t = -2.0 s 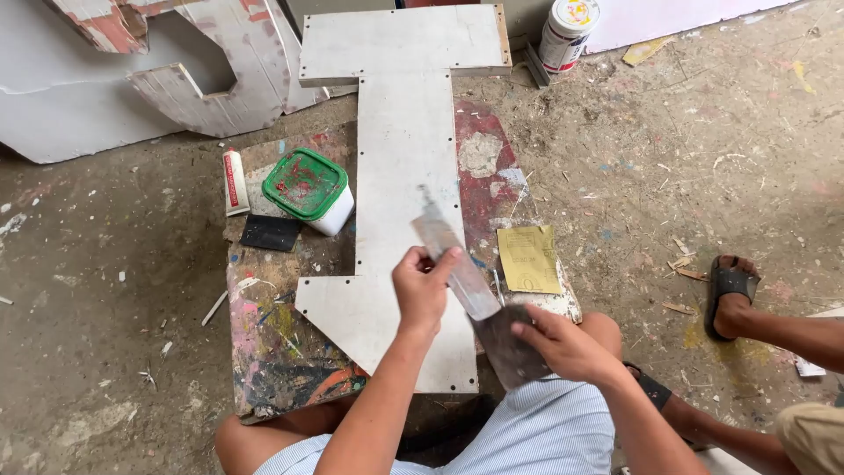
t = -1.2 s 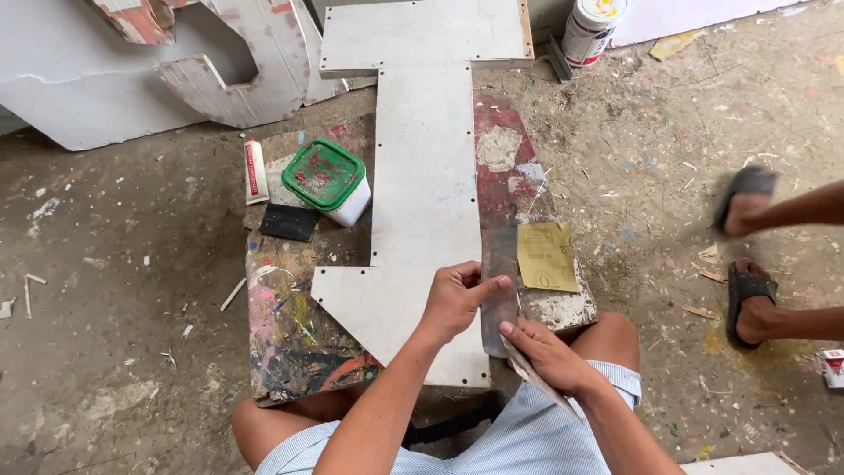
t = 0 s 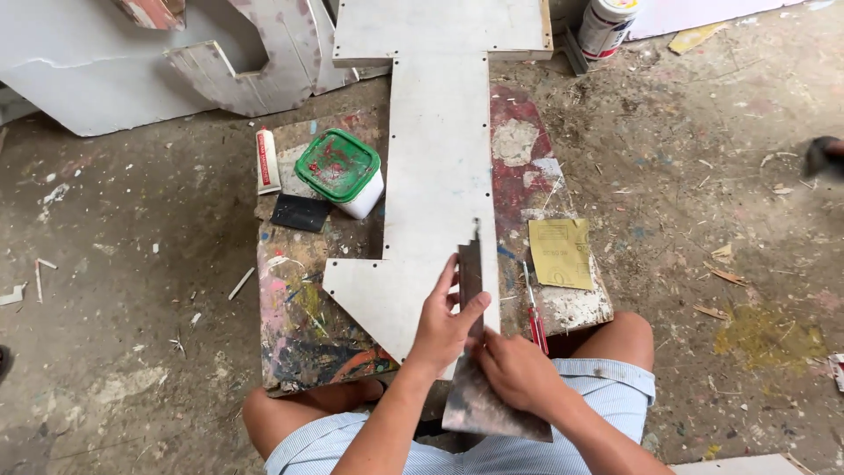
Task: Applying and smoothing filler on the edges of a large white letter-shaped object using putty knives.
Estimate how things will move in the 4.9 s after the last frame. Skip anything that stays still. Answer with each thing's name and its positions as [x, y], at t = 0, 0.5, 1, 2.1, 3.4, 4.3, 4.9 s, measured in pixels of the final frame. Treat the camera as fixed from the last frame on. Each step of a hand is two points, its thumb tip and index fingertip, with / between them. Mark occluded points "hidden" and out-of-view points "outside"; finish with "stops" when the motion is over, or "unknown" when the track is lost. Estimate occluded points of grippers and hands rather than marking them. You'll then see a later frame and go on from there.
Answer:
long narrow metal putty knife: [470, 284] [475, 319] [438, 303] [439, 319] [460, 264] [475, 259] [475, 261]
wide dark metal scraper: [491, 402] [553, 303] [527, 367] [526, 312] [494, 342] [473, 334] [472, 336]
green plastic lid: [338, 164] [338, 164] [338, 164] [338, 164] [338, 164] [341, 152] [268, 210]
left hand: [488, 294]/[454, 255] [470, 299]/[470, 284] [433, 282]/[437, 264] [426, 288]/[438, 290] [378, 227]/[375, 219] [362, 191]/[353, 187] [295, 252]/[285, 249]
right hand: [476, 345]/[487, 353] [544, 287]/[555, 283] [521, 348]/[514, 336] [539, 308]/[546, 275] [464, 278]/[469, 310] [458, 280]/[480, 306] [459, 284]/[482, 309]

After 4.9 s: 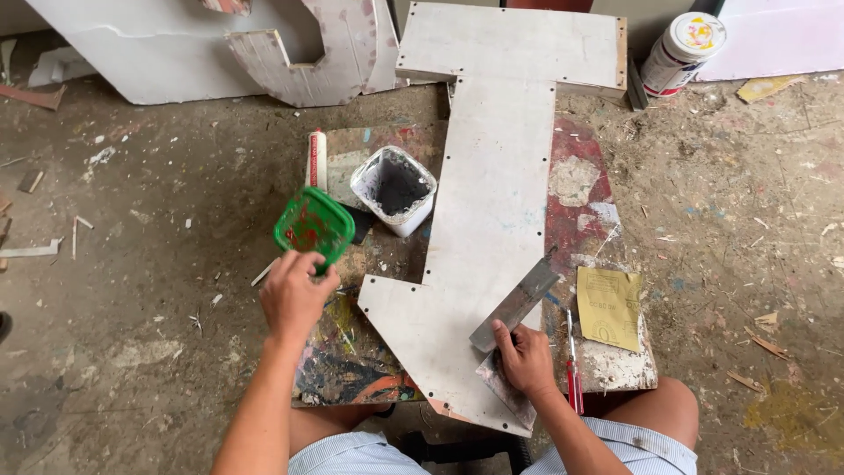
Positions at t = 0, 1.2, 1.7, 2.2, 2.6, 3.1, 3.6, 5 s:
long narrow metal putty knife: [516, 305] [572, 352] [666, 401] [666, 398] [617, 372] [600, 354] [481, 346] [498, 369]
wide dark metal scraper: [502, 384] [493, 412] [573, 454] [578, 465] [543, 445] [533, 444] outside [545, 381]
green plastic lid: [314, 227] [349, 262] stops
left hand: [333, 270]/[323, 265] [496, 423]/[497, 359] [442, 327]/[408, 285] [410, 328]/[395, 289] outside/[494, 474] [494, 373]/[499, 346] [432, 325]/[439, 333] [496, 395]/[490, 372]
right hand: [496, 326]/[516, 356] [519, 341]/[502, 375] [613, 380]/[587, 427] [616, 384]/[586, 430] [555, 354]/[541, 396] [546, 349]/[526, 394] [542, 405]/[565, 446] [558, 365]/[560, 343]

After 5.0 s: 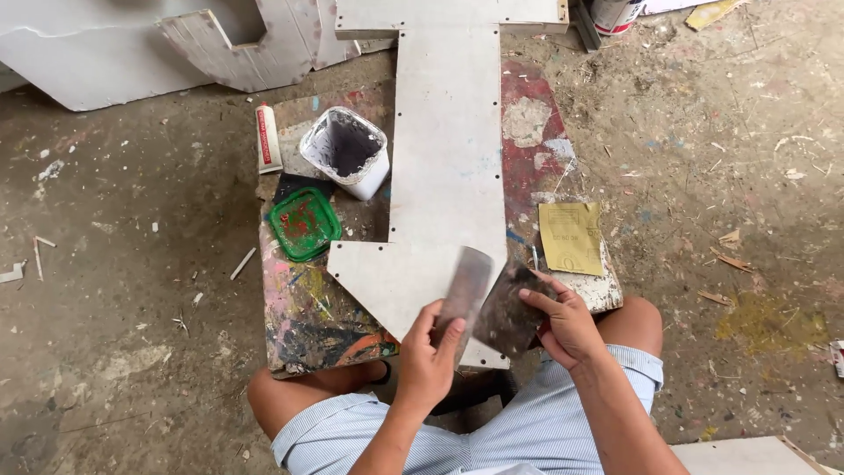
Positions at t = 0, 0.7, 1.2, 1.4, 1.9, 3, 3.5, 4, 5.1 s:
long narrow metal putty knife: [463, 301] [353, 189] [326, 160] [333, 154] hidden [333, 141] [333, 137] hidden hidden
wide dark metal scraper: [513, 310] [479, 277] [490, 292] [489, 289] [485, 299] [462, 293] [402, 193] [405, 225] [389, 239]
left hand: [461, 323]/[457, 307] [356, 228]/[337, 204] [285, 177]/[293, 181] [288, 156]/[306, 165] [322, 142]/[328, 149] [291, 152]/[294, 163] [305, 149]/[309, 159] [330, 159]/[333, 169] [330, 188]/[328, 156]
right hand: [523, 292]/[524, 273] [491, 271]/[493, 256] [469, 242]/[449, 268] [470, 242]/[451, 265] [468, 247]/[452, 271] [440, 248]/[434, 237] [390, 144]/[388, 152] [397, 176]/[400, 181] [383, 186]/[388, 191]

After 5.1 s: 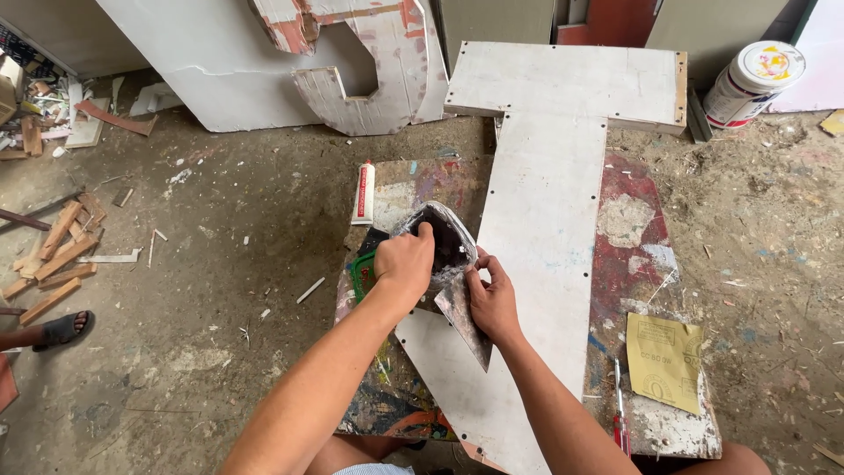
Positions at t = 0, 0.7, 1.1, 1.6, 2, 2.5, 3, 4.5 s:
long narrow metal putty knife: hidden hidden hidden [428, 255] [429, 260] [386, 245] [447, 328] [511, 407]
wide dark metal scraper: [464, 321] [467, 322] [467, 319] [475, 325] [474, 329] [477, 296] [551, 376] [594, 409]
white plastic filler tub: [442, 244] [439, 244] [437, 242] [443, 258] [440, 254] [441, 225] stops
left hand: [416, 257]/[421, 227] [417, 262]/[416, 236] [429, 262]/[425, 240] [409, 263]/[410, 248] [398, 283]/[406, 258] [359, 279]/[355, 261] [437, 362]/[434, 352] [451, 425]/[492, 389]
right hand: [469, 267]/[472, 272] [468, 267]/[471, 272] [469, 265]/[471, 270] [481, 273]/[483, 278] [479, 277]/[481, 283] [474, 249]/[475, 253] [553, 358]/[548, 341] [607, 403]/[598, 380]

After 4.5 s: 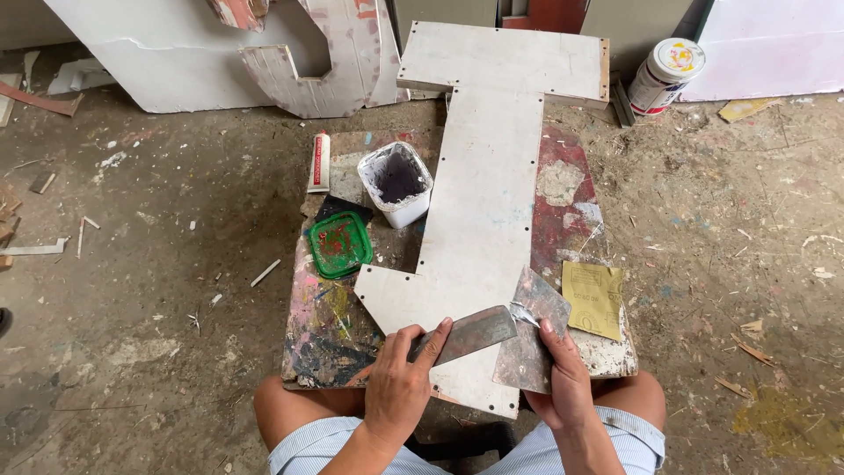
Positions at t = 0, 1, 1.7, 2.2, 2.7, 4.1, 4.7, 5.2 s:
long narrow metal putty knife: [462, 336] [472, 360] [481, 366] [490, 367] [485, 360] [475, 375] [457, 393] [434, 412]
wide dark metal scraper: [533, 332] [556, 329] [592, 316] [568, 329] [560, 343] [525, 404] [510, 424] [513, 333]
left hand: [409, 360]/[444, 319] [468, 369]/[477, 380] [478, 375]/[488, 384] [485, 375]/[484, 401] [481, 369]/[480, 395] [483, 357]/[454, 320] [421, 321]/[427, 363] [448, 350]/[465, 374]
right hand: [543, 324]/[536, 309] [576, 338]/[590, 304] [591, 337]/[624, 310] [569, 348]/[578, 331] [562, 360]/[567, 330] [535, 395]/[513, 357] [521, 410]/[490, 392] [529, 340]/[527, 314]

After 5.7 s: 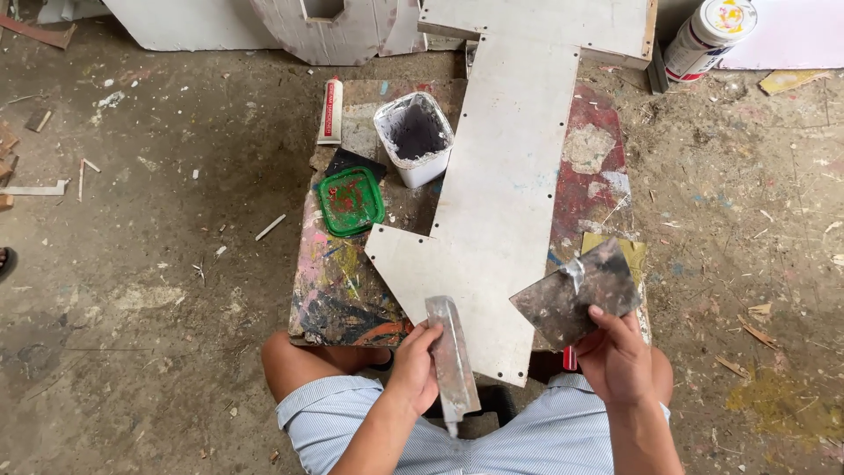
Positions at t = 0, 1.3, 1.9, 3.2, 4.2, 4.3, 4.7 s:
long narrow metal putty knife: [451, 359] [466, 310] [426, 315] [402, 326] [405, 327] [406, 327] [409, 313]
wide dark metal scraper: [576, 294] [539, 345] [395, 213] [375, 184] [347, 194] [342, 192] [395, 219]
left hand: [439, 327]/[447, 326] [451, 304]/[445, 303] [411, 310]/[409, 304] [394, 310]/[390, 307] [397, 311]/[393, 306] [397, 309]/[392, 305] [391, 299]/[390, 296]
right hand: [593, 312]/[603, 279] [555, 331]/[538, 330] [395, 219]/[365, 197] [378, 182]/[379, 182] [356, 204]/[339, 196] [354, 193]/[333, 188] [400, 219]/[374, 207]

